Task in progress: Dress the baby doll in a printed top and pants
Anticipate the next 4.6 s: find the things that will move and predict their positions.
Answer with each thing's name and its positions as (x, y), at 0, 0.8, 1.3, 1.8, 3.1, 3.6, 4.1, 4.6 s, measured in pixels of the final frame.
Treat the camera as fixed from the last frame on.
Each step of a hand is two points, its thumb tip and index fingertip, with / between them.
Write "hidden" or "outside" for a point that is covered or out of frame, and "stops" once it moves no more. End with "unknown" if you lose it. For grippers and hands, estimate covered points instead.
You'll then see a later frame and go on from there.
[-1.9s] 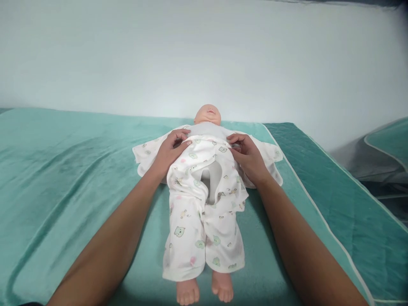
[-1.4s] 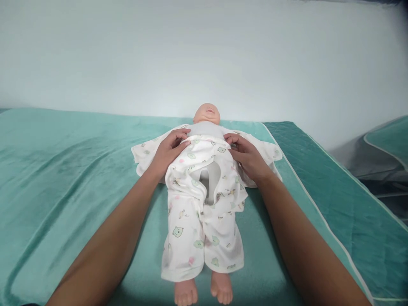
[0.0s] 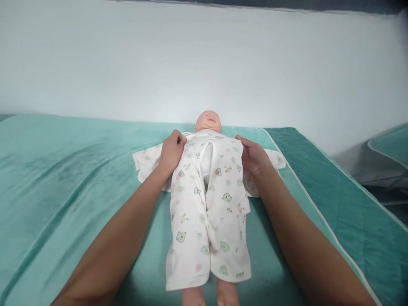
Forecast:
left hand: (186, 140)/(183, 144) (183, 153)/(183, 155) (195, 160)/(196, 160) (193, 157)/(194, 158) (196, 156)/(195, 155) (195, 148)/(195, 158) (191, 151)/(195, 156) (185, 157)/(188, 154)
right hand: (235, 136)/(236, 143) (230, 170)/(229, 164) (224, 164)/(223, 153) (223, 159)/(218, 155) (227, 156)/(229, 161) (231, 158)/(229, 162) (230, 161)/(229, 161) (237, 151)/(233, 149)

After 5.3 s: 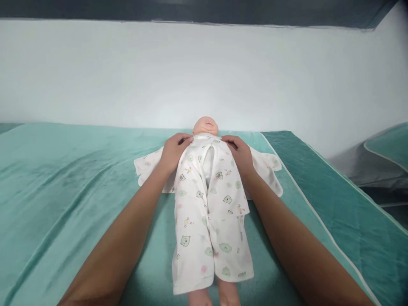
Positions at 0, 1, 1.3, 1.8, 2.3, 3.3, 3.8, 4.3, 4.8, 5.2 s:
white printed baby pants: (210, 212) (209, 213) (209, 212) (209, 211) (209, 206) (211, 206) (210, 209) (205, 204) (207, 214) (209, 219)
left hand: (193, 139)/(194, 139) (197, 137)/(191, 140) (195, 137)/(192, 139) (188, 144)/(197, 141) (181, 170)/(186, 159) (178, 170)/(183, 164) (174, 180)/(180, 176) (173, 185)/(179, 181) stops
right hand: (225, 143)/(221, 140) (213, 137)/(218, 141) (211, 138)/(217, 140) (222, 144)/(214, 141) (228, 170)/(225, 155) (231, 166)/(226, 158) (219, 303)/(208, 286) (199, 285)/(188, 286) (248, 298)/(241, 276) outside

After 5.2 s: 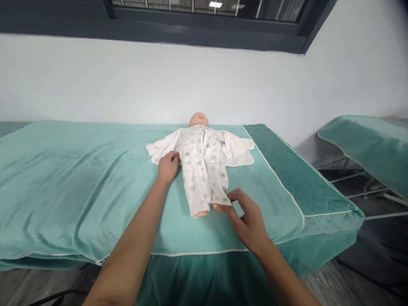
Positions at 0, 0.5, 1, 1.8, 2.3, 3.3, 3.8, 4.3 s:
left hand: (176, 158)/(180, 157) (176, 157)/(180, 157) (176, 156)/(180, 156) (187, 165)/(189, 163) (190, 166)/(192, 159) (192, 164)/(189, 152) (185, 164)/(184, 168) (181, 163)/(184, 165)
right hand: (225, 203)/(224, 204) (216, 211)/(216, 201) (228, 207)/(225, 203) (228, 163)/(221, 160) (215, 165)/(212, 161) (210, 164)/(209, 164) (213, 165)/(211, 166) (216, 168)/(224, 173)

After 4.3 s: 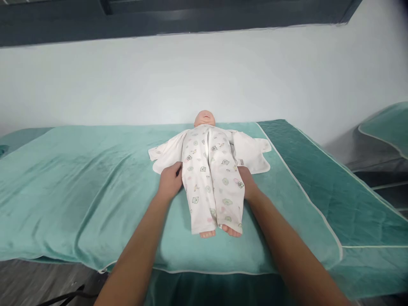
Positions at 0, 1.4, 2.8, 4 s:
white printed baby pants: (212, 181) (212, 200) stops
white printed baby top: (168, 152) (181, 150) (207, 154) (208, 155)
left hand: (183, 170)/(186, 172) (166, 165)/(166, 161) (201, 125)/(203, 127) (205, 124)/(205, 125)
right hand: (223, 177)/(232, 183) (218, 118)/(221, 128) (210, 122)/(208, 124) (207, 125)/(206, 124)

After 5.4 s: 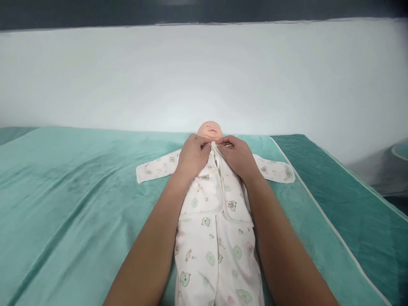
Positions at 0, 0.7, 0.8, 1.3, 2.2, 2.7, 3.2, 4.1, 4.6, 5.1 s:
white printed baby top: (215, 182) (216, 183) (215, 185) (215, 187) (214, 184) (215, 185) (215, 186) (215, 186) (214, 190) (213, 191)
left hand: (209, 144)/(214, 143) (206, 144)/(210, 145) (207, 147)/(210, 151) (213, 155)/(213, 158) (213, 148)/(212, 153) (215, 151)/(213, 154) (217, 149)/(212, 150) (213, 156)/(212, 155) (212, 160)/(210, 167) (217, 176)/(212, 179)
right hand: (219, 146)/(218, 146) (218, 146)/(224, 153) (214, 153)/(223, 159) (222, 162)/(228, 167) (217, 149)/(222, 156) (214, 146)/(218, 153) (213, 148)/(217, 154) (219, 158)/(219, 154) (214, 177)/(234, 179) (216, 181)/(231, 183)

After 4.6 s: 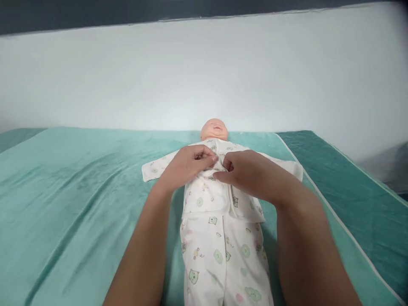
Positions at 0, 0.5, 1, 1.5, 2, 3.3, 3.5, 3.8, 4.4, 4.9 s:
left hand: (218, 158)/(216, 165) (224, 174)/(218, 177) (227, 174)/(221, 176) (234, 169)/(226, 172) (233, 171)/(223, 170) (228, 174)/(223, 171) (229, 175)/(223, 171) (224, 176)/(222, 171) (226, 174)/(228, 180) (212, 147)/(219, 144)
right hand: (220, 175)/(241, 177) (223, 179)/(238, 181) (222, 180)/(233, 180) (229, 161)/(234, 171) (227, 163)/(235, 175) (227, 161)/(233, 173) (228, 160)/(233, 172) (229, 160)/(233, 171) (249, 145)/(248, 155) (228, 154)/(224, 145)

